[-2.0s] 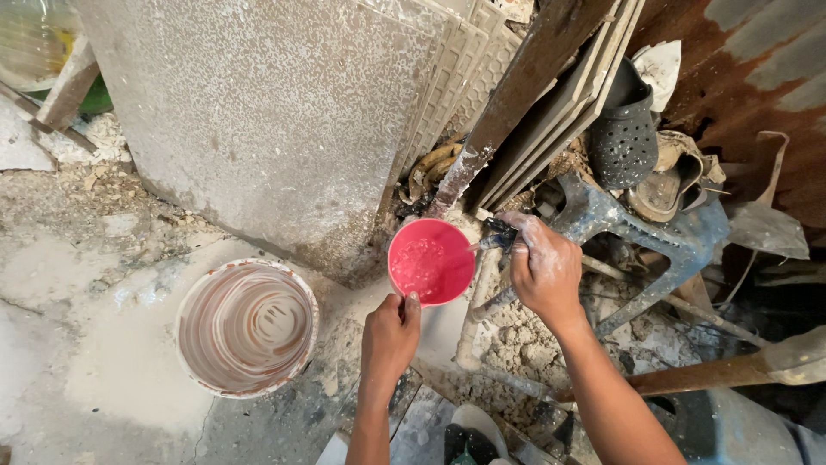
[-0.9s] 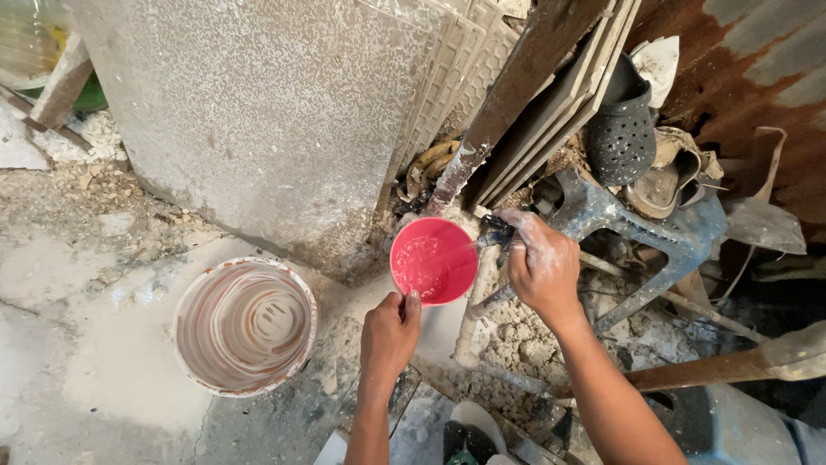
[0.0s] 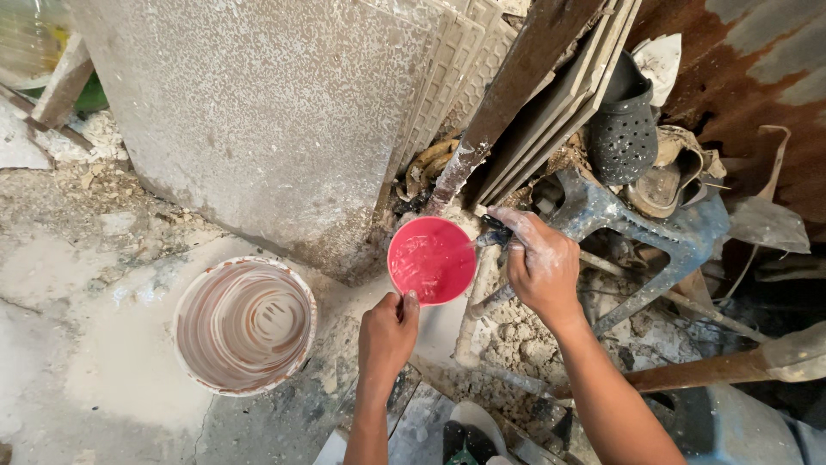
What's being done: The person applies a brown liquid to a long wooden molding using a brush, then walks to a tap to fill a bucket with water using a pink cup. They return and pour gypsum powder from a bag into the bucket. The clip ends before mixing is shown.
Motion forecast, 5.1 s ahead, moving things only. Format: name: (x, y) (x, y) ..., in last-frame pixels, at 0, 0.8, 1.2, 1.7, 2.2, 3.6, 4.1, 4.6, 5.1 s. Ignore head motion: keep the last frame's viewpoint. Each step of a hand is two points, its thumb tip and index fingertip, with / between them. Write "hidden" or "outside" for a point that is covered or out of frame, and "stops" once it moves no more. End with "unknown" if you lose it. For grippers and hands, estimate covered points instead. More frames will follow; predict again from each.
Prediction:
right hand: (522, 236)/(494, 211) (522, 232)/(494, 209) (522, 234)/(496, 211) (521, 231)/(496, 212) (522, 232)/(496, 212) (527, 236)/(493, 230) (533, 245)/(517, 259) (530, 236)/(516, 254) (503, 247)/(494, 239)

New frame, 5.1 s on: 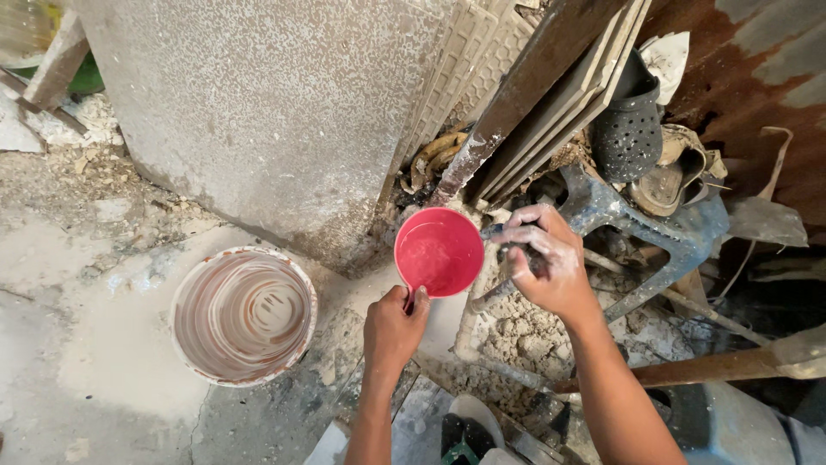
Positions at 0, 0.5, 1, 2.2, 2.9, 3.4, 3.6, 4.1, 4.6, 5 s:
pink plastic dipper cup: (439, 252) (438, 252) (439, 252) (182, 353) (273, 108) outside outside stops
plaster-stained orange bucket: (244, 315) (244, 315) (244, 315) (244, 315) (244, 315) (244, 315) (244, 315) (233, 332) outside hidden
left hand: (424, 290)/(412, 308) (423, 288)/(412, 309) (424, 291)/(413, 310) (224, 383)/(212, 390) (280, 204)/(276, 174) outside (244, 207)/(238, 188) (186, 357)/(167, 377) outside unknown
right hand: (508, 247)/(499, 239) (500, 235)/(499, 219) (513, 241)/(503, 245) (312, 316)/(311, 311) (457, 315)/(436, 301) (418, 305)/(399, 299) (339, 287)/(334, 285) (236, 298)/(272, 283) (283, 371)/(350, 355) unknown

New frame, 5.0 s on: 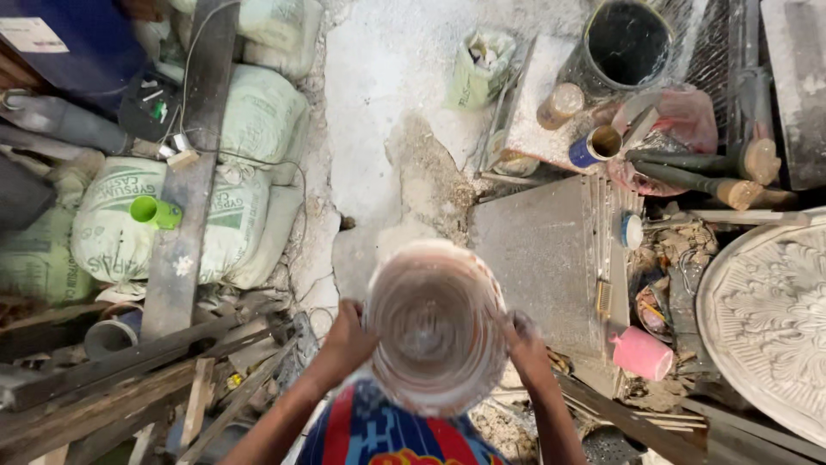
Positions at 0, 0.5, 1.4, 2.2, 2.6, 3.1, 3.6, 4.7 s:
plaster-stained orange bucket: (435, 328) (452, 111) outside outside outside outside outside outside
left hand: (377, 327)/(361, 310) (399, 119)/(390, 116) outside outside outside outside outside outside
right hand: (501, 318)/(500, 330) (516, 146)/(513, 150) outside outside outside outside outside outside

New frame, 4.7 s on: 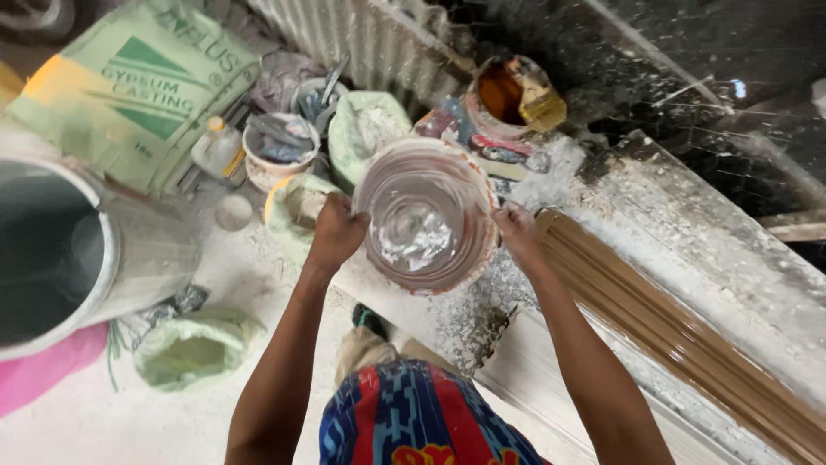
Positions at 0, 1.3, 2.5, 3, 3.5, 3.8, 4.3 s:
plaster-stained orange bucket: (425, 216) (496, 237) (523, 256) stops
open green sack of gypsum powder: (194, 351) (194, 351) (194, 351) (194, 351) (196, 361) (209, 375) (279, 406)
left hand: (364, 215)/(351, 207) (443, 252)/(421, 245) (299, 415)/(289, 407) (157, 417)/(144, 422) (127, 375)/(132, 382) (118, 414)/(127, 413) outside
right hand: (491, 205)/(496, 222) (544, 195)/(546, 203) (373, 366)/(368, 353) (239, 385)/(245, 376) (192, 350)/(208, 335) (226, 355)/(236, 344) (368, 413)/(393, 371)

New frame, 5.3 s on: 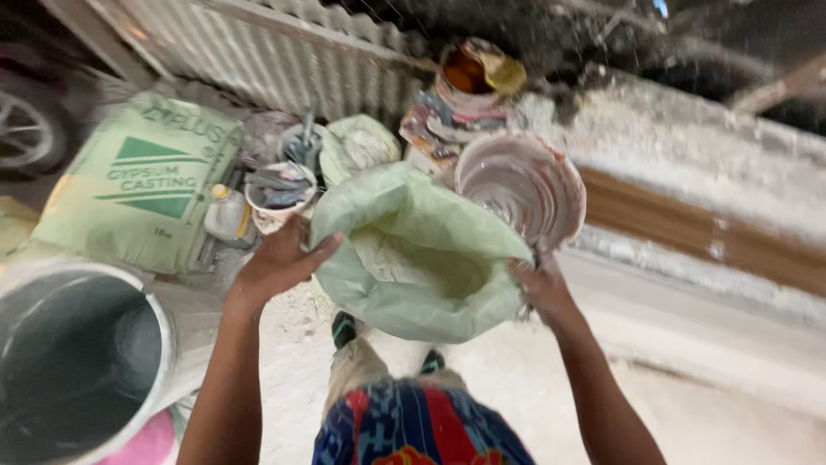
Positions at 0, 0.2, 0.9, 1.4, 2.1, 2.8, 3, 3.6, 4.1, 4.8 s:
open green sack of gypsum powder: (418, 253) (435, 284) (455, 285) (459, 301) (445, 300) (450, 307) (449, 302) (456, 300) (445, 306) (451, 292)
left hand: (338, 237)/(312, 224) (392, 216)/(371, 201) (409, 187)/(412, 197) (413, 178)/(433, 199) (393, 258)/(382, 228) (379, 265)/(388, 259) (385, 255)/(381, 225) (417, 232)/(413, 252) (424, 271)/(415, 234) (452, 250)/(448, 245)
right hand: (508, 261)/(518, 237) (527, 273)/(534, 260) (537, 295)/(569, 288) (551, 327)/(537, 316) (514, 349)/(528, 353) (532, 357)/(529, 337) (523, 340)/(549, 324) (565, 283)/(544, 295) (445, 322)/(450, 331) (432, 241)/(453, 234)

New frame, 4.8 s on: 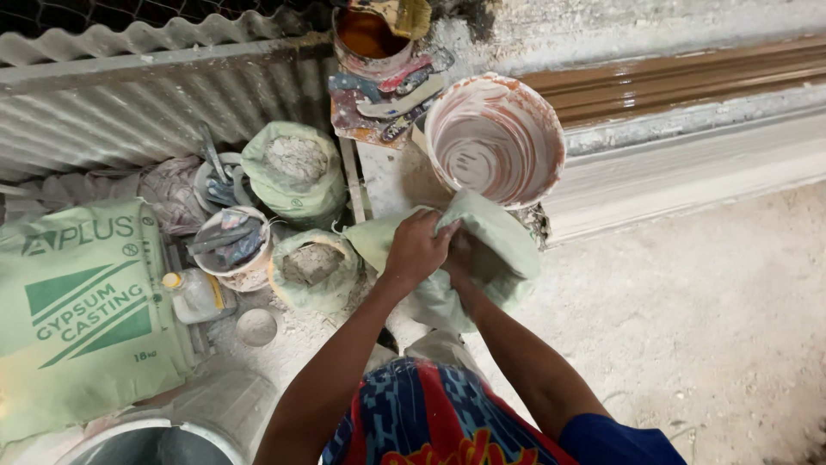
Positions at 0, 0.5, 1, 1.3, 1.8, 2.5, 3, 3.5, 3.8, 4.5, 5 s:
left hand: (453, 225)/(444, 221) (461, 215)/(442, 201) (445, 194)/(425, 185) (426, 194)/(414, 195) (418, 184)/(396, 214) (416, 187)/(409, 209) (413, 213)/(383, 190) (414, 256)/(390, 254) (422, 252)/(401, 253) (421, 244)/(401, 244) (415, 247)/(395, 239)
right hand: (423, 222)/(436, 203) (421, 266)/(417, 254) (422, 243)/(422, 237) (427, 256)/(430, 254) (428, 253)/(436, 252) (482, 132)/(480, 122) (507, 141)/(490, 112) (453, 275)/(448, 256) (432, 251)/(451, 217) (401, 240)/(406, 209) (416, 269)/(400, 233)

